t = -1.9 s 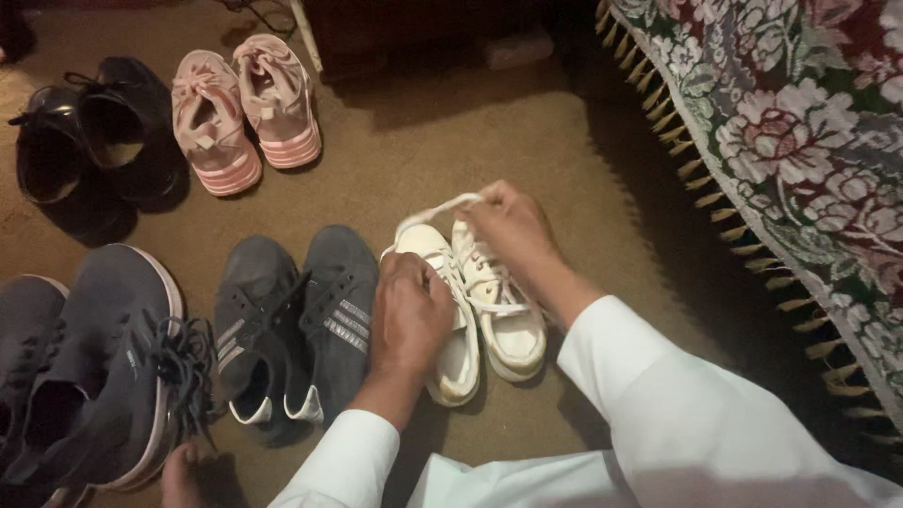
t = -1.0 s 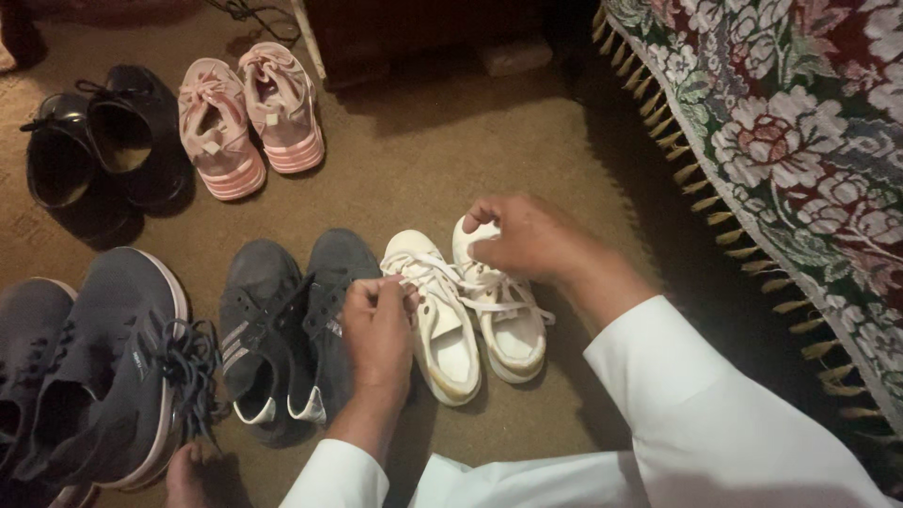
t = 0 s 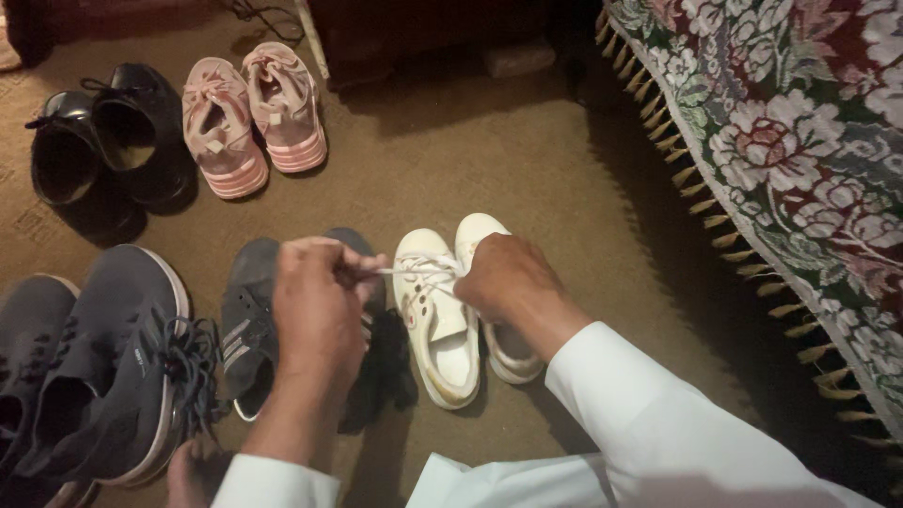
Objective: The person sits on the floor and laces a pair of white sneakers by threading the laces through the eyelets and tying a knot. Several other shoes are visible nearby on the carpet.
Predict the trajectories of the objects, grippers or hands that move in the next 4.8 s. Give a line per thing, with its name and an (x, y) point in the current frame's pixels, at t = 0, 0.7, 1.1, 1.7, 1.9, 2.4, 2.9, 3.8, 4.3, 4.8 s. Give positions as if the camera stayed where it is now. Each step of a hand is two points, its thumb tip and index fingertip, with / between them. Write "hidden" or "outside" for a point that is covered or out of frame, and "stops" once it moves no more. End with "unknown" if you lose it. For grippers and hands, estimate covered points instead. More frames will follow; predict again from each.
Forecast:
white shoelace: (404, 271) (306, 266) (430, 277) (422, 284) (415, 281) (420, 279) (427, 280) (513, 210) (439, 266) (429, 267)
left hand: (331, 251)/(334, 249) (2, 199)/(29, 217) (399, 280)/(386, 276) (408, 296)/(403, 307) (395, 286)/(398, 306) (389, 274)/(386, 301) (374, 223)/(402, 246) (400, 244)/(386, 229) (431, 302)/(417, 288) (415, 300)/(414, 292)
right hand: (471, 289)/(486, 278) (470, 287)/(490, 281) (471, 255)/(469, 251) (455, 269)/(445, 256) (457, 264)/(462, 243) (470, 260)/(472, 246) (466, 256)/(461, 238) (519, 88)/(521, 101) (453, 253)/(449, 254) (445, 266)/(451, 264)

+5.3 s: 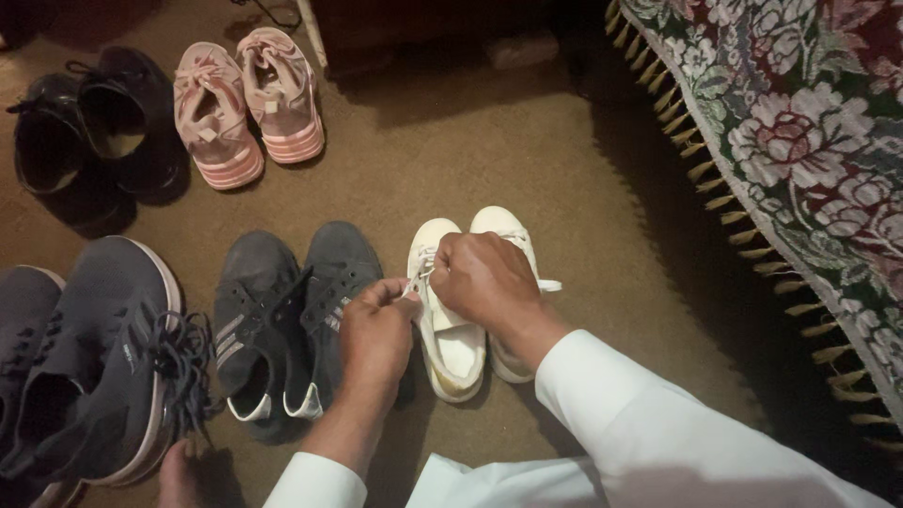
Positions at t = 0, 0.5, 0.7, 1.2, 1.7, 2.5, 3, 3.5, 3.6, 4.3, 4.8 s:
white shoelace: (427, 262) (426, 262) (426, 263) (426, 267) (433, 262) (370, 225) (297, 181) (335, 175) (338, 167) (472, 175) (499, 170)
left hand: (415, 297)/(419, 288) (420, 298)/(415, 282) (411, 280)/(417, 277) (417, 276)/(416, 277) (377, 239)/(377, 241) (261, 118)/(272, 123) (28, 14)/(66, 26) outside/(166, 8) outside (461, 109)/(463, 113) (456, 241)/(424, 217)
right hand: (440, 266)/(446, 268) (433, 268)/(437, 270) (428, 270)/(433, 268) (433, 275)/(435, 268) (467, 260)/(456, 228) (477, 306)/(494, 287) (490, 300)/(507, 289) (492, 294)/(507, 280) (490, 293)/(503, 280) (479, 207)/(445, 184) (547, 74)/(527, 71)

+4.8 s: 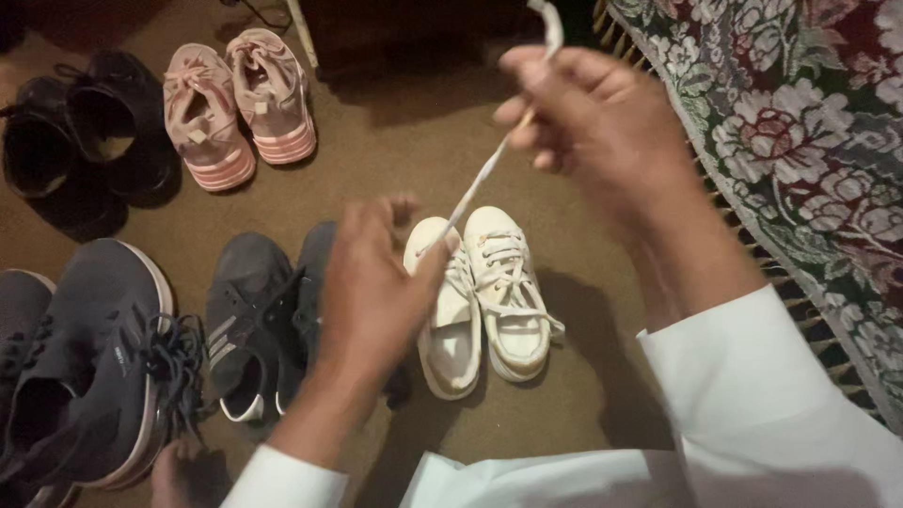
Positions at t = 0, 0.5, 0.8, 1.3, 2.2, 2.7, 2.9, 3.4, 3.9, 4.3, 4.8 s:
white shoelace: (487, 169) (533, 185) (463, 248) (455, 254) (457, 255) (455, 255) (455, 254) (454, 256) (452, 253) (449, 253) (430, 275)
left hand: (446, 240)/(414, 216) (418, 295)/(405, 276) (432, 295)/(427, 268) (457, 297)/(451, 276) (455, 287)/(450, 271) (454, 288)/(449, 270) (454, 287)/(449, 270) (456, 287)/(450, 270) (450, 276)/(443, 269) (453, 279)/(441, 270) (398, 283)/(392, 276)
right hand: (532, 73)/(513, 70) (615, 78)/(613, 63) (504, 205)/(498, 199) (483, 246)/(473, 240) (483, 267)/(479, 262) (472, 255)/(475, 256) (475, 256)/(476, 256) (477, 272)/(473, 267) (469, 262)/(470, 255) (459, 286)/(488, 294) (475, 280)/(498, 288)

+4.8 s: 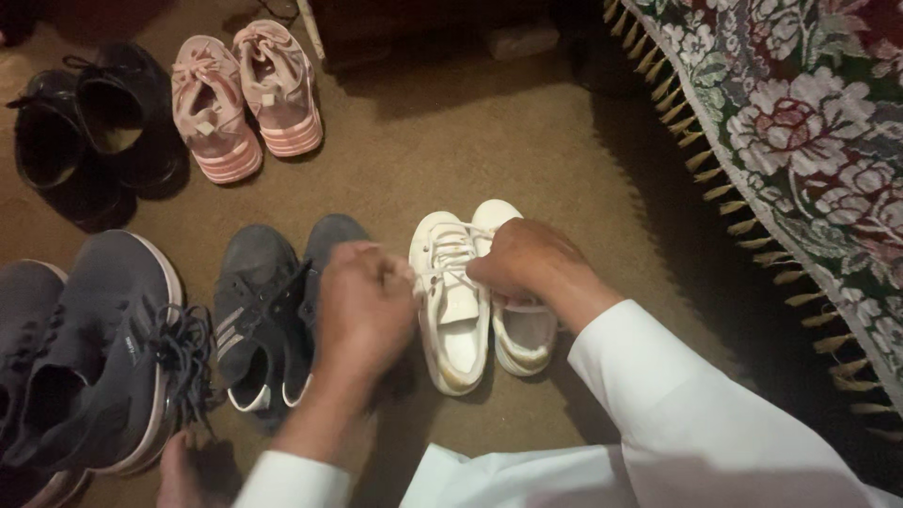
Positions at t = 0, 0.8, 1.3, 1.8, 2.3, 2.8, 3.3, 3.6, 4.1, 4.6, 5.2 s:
white shoelace: (436, 268) (397, 297) (372, 276) (399, 278) (448, 254) (480, 250) (446, 258) (433, 260) stops
left hand: (404, 276)/(398, 269) (343, 214)/(352, 222) (276, 195)/(286, 195) (342, 200)/(350, 204) (417, 219)/(422, 224) (424, 237)/(422, 238) (440, 297)/(422, 284) (428, 292)/(420, 285) (426, 292)/(425, 287) (428, 291)/(429, 286) (423, 282)/(426, 278)
right hand: (481, 273)/(504, 282) (483, 275)/(499, 297) (484, 273)/(504, 288) (482, 267)/(503, 270) (455, 237)/(425, 228) (453, 189)/(440, 198) (460, 250)/(464, 254) (447, 273)/(452, 267) (448, 271)/(452, 272) (449, 274)/(449, 276) (436, 281)/(438, 283)

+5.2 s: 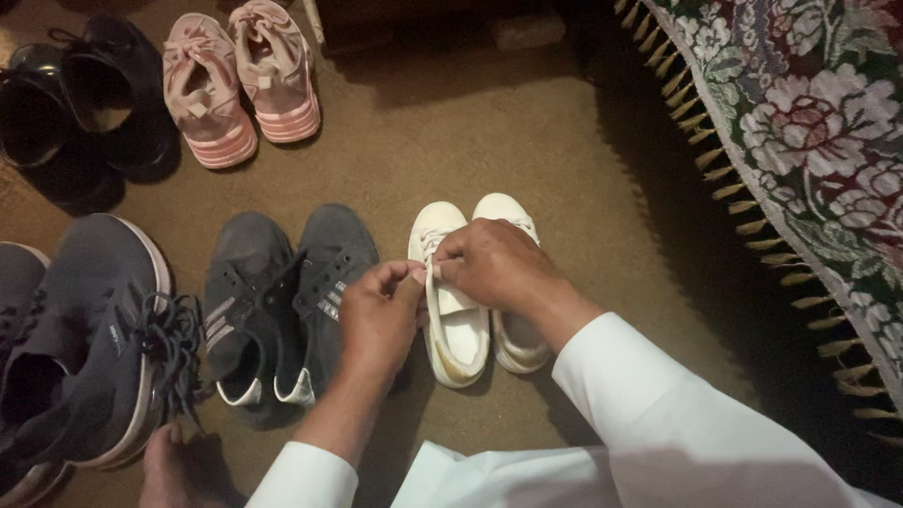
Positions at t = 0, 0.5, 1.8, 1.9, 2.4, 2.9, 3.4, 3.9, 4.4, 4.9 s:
white shoelace: (430, 257) (437, 259) (402, 251) (417, 261) (432, 246) (435, 227) (478, 218) (493, 215) (475, 235) (472, 242)
left hand: (421, 275)/(424, 272) (406, 264)/(401, 264) (368, 189)/(369, 192) (381, 210)/(384, 215) (391, 190)/(396, 192) (411, 196)/(402, 191) (430, 299)/(416, 276) (424, 296)/(412, 282) (424, 297)/(410, 264) (438, 295)/(409, 269)
right hand: (435, 274)/(437, 277) (456, 274)/(448, 258) (472, 279)/(494, 273) (473, 277)/(495, 266) (450, 256)/(433, 215) (430, 200)/(432, 209) (488, 150)/(476, 174) (528, 152)/(514, 166) (483, 188)/(483, 187) (478, 188)/(472, 181)

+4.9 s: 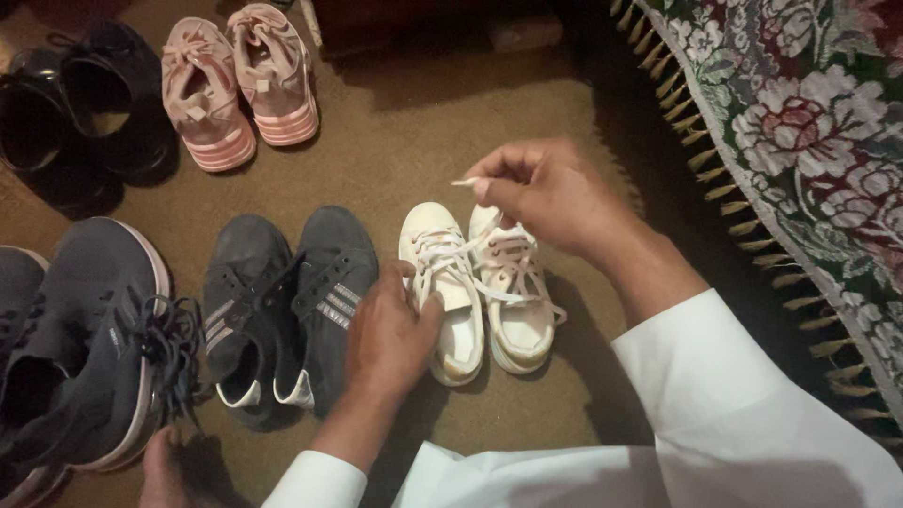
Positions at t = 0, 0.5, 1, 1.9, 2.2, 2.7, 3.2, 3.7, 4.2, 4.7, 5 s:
white shoelace: (470, 243) (465, 231) (464, 257) (466, 262) (464, 259) stops
left hand: (436, 296)/(408, 270) (437, 296)/(399, 263) (460, 295)/(453, 268) (464, 295)/(456, 266) (466, 303)/(446, 263) (477, 308)/(447, 248) (450, 291)/(440, 250) (449, 283)/(441, 249) (455, 269)/(445, 248) stops
right hand: (476, 189)/(469, 182) (495, 192)/(495, 189) (488, 244)/(476, 237) (490, 261)/(486, 255) (483, 255)/(481, 253) (482, 259)/(479, 251) (472, 260)/(476, 255) (476, 263)/(476, 258) stops

